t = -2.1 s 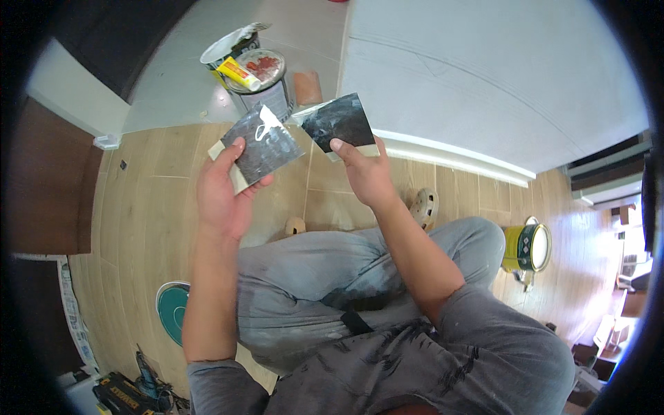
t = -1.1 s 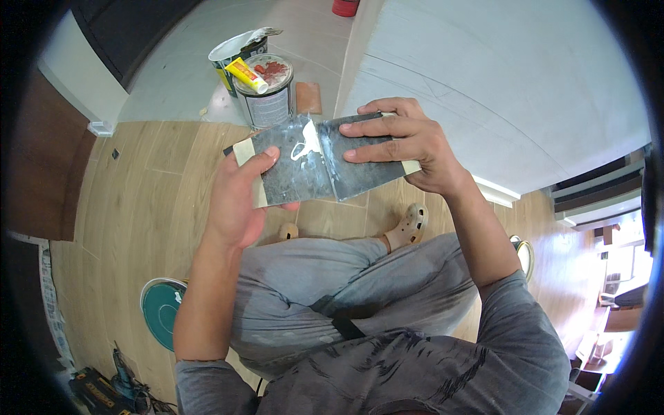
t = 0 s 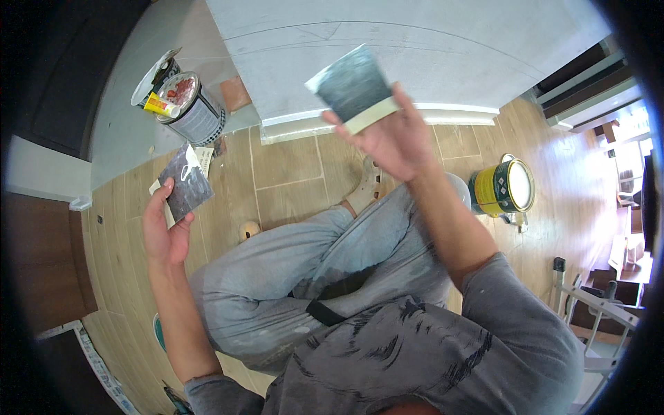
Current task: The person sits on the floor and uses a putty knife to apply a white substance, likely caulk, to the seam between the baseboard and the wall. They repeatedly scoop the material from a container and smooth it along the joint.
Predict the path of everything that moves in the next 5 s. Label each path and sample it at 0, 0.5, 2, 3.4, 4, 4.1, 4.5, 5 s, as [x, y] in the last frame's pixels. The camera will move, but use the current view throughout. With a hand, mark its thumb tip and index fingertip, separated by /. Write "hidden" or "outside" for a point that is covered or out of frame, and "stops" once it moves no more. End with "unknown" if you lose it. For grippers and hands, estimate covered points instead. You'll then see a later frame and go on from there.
metal putty scraper with cream handle: [184, 185] [174, 182] [176, 177] [371, 187] [349, 187] [312, 187] [244, 223] [239, 219]
dark metal putty scraper with cream handle: [353, 89] [297, 149] [285, 137] [422, 156] [432, 156] [444, 138] [432, 126] [431, 118]
left hand: [166, 183]/[171, 176] [156, 187]/[163, 177] [152, 184]/[161, 171] [348, 182]/[355, 161] [336, 174]/[331, 156] [298, 179]/[294, 164] [229, 220]/[229, 215] [228, 215]/[228, 213]
right hand: [398, 86]/[347, 85] [312, 147]/[294, 140] [300, 131]/[283, 127] [437, 200]/[412, 154] [451, 181]/[425, 158] [454, 163]/[437, 135] [426, 139]/[429, 120] [423, 128]/[425, 111]

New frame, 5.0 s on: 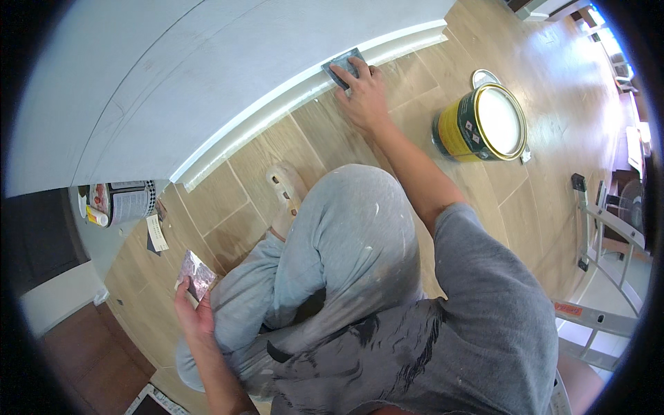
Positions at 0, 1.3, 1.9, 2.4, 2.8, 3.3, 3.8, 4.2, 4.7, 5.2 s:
metal putty scraper with cream handle: [195, 277] [196, 277] [197, 277] [197, 277] [197, 276] [198, 277] [202, 274] [210, 243] [200, 293] [203, 299]
dark metal putty scraper with cream handle: [347, 71] [329, 91] [310, 91] [330, 90] [369, 62] [320, 89] [309, 114] [252, 264] [234, 196] [205, 253]
left hand: [183, 280]/[185, 276] [184, 280]/[186, 275] [184, 279]/[187, 274] [185, 280]/[187, 275] [186, 279]/[188, 274] [186, 279]/[187, 275] [187, 283]/[187, 271] [187, 256]/[186, 226] [181, 302]/[174, 265] [189, 296]/[186, 272]
right hand: [342, 88]/[335, 66] [322, 110]/[315, 87] [306, 115]/[301, 93] [324, 110]/[323, 84] [360, 71]/[364, 52] [306, 104]/[312, 78] [314, 122]/[297, 100] [324, 300]/[219, 234] [293, 241]/[219, 207] [259, 279]/[205, 274]

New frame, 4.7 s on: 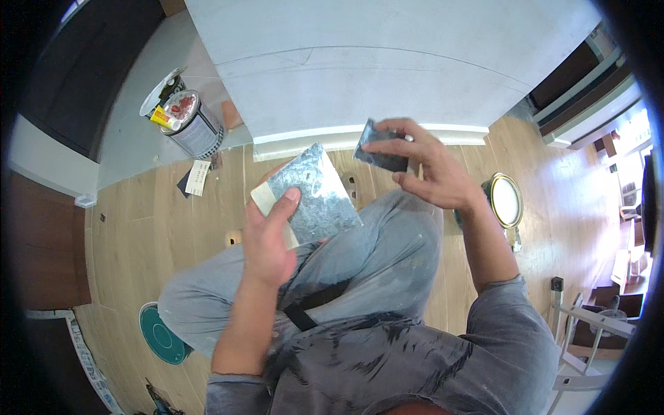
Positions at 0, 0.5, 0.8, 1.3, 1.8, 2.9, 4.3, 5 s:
metal putty scraper with cream handle: [309, 197] [306, 204] [286, 198] [146, 263] [128, 262] [133, 281] stops
dark metal putty scraper with cream handle: [386, 147] [357, 163] [365, 181] [438, 117] [394, 143] [385, 134] [362, 134] [387, 139]
left hand: [293, 192]/[297, 169] [302, 193]/[303, 179] [277, 189]/[277, 178] [130, 263]/[134, 254] [120, 270]/[120, 260] [122, 287]/[123, 280] stops
right hand: [403, 187]/[367, 150] [381, 196]/[340, 178] [386, 198]/[356, 181] [462, 112]/[431, 103] [390, 150]/[393, 138] [374, 139]/[379, 127] [351, 142]/[356, 129] [380, 145]/[387, 132]

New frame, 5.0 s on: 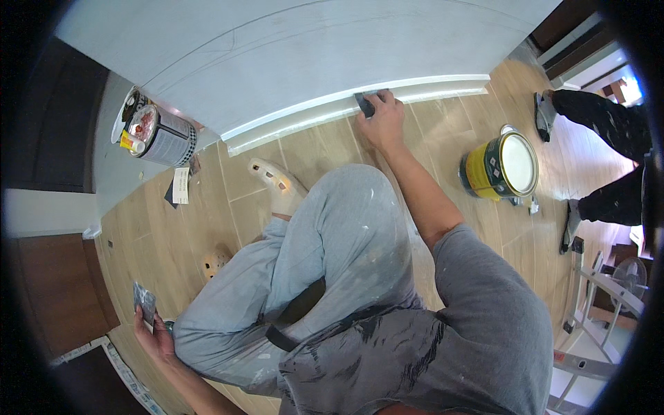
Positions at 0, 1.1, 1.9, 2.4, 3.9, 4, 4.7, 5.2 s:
dark metal putty scraper with cream handle: [368, 104] [368, 110] [364, 110] [352, 111] [369, 112] [373, 109] [381, 112] [378, 105]
right hand: [361, 112]/[366, 96] [364, 117]/[365, 105] [354, 125]/[353, 105] [341, 126]/[339, 109] [355, 126]/[358, 105] [357, 124]/[361, 103] [370, 124]/[371, 105] [365, 119]/[368, 100]

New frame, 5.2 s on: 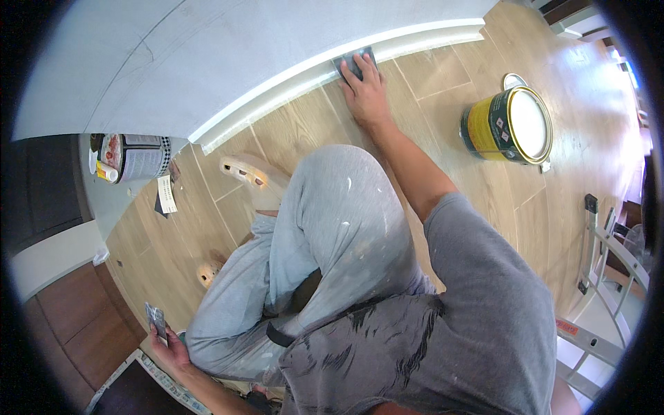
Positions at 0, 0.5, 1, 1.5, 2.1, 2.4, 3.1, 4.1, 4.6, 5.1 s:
metal putty scraper with cream handle: [157, 323] [158, 319] [160, 314] [181, 264] [104, 290] [139, 264] [146, 263] [152, 253] [136, 260] [171, 242]
dark metal putty scraper with cream handle: [356, 66] [379, 57] [308, 86] [192, 301] [130, 235] [158, 226] [139, 208] [184, 248] [161, 249] [146, 199]
left hand: [153, 328]/[153, 320] [153, 325]/[153, 317] [153, 320]/[152, 311] [169, 274]/[167, 251] [104, 307]/[92, 284] [146, 276]/[125, 259] [140, 273]/[137, 251] [148, 258]/[146, 240] [129, 263]/[139, 250] [154, 245]/[168, 236]
right hand: [344, 84]/[343, 62] [357, 64]/[366, 44] [305, 95]/[296, 73] [229, 326]/[171, 284] [119, 235]/[122, 212] [146, 233]/[144, 206] [140, 227]/[135, 185] [176, 252]/[168, 232] [184, 250]/[158, 256] [169, 201]/[141, 198]

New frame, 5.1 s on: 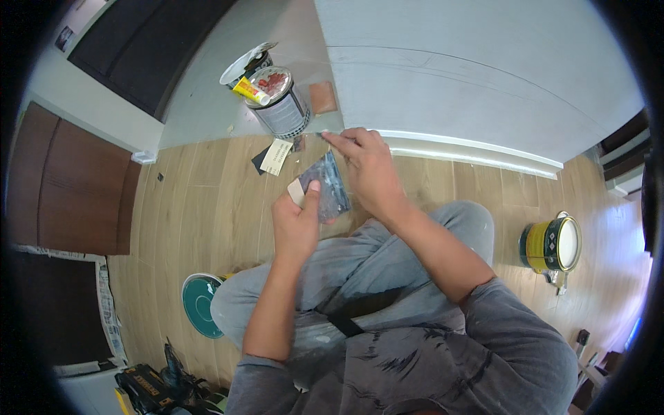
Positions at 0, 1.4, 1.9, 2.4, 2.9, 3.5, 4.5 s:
metal putty scraper with cream handle: [322, 188] [301, 179] [281, 123] [257, 115] [275, 127] [284, 148] [236, 144]
dark metal putty scraper with cream handle: [332, 140] [350, 210] [309, 117] [305, 103] [308, 106] [325, 152] [304, 94]
left hand: [307, 178]/[318, 182] [279, 178]/[291, 173] [272, 107]/[268, 108] [248, 104]/[253, 107] [266, 126]/[269, 128] [279, 137]/[285, 137] [230, 142]/[228, 136]
right hand: [350, 158]/[329, 135] [342, 186]/[330, 181] [317, 129]/[308, 113] [312, 110]/[310, 98] [305, 106]/[310, 100] [322, 135]/[325, 151] [307, 96]/[308, 87]

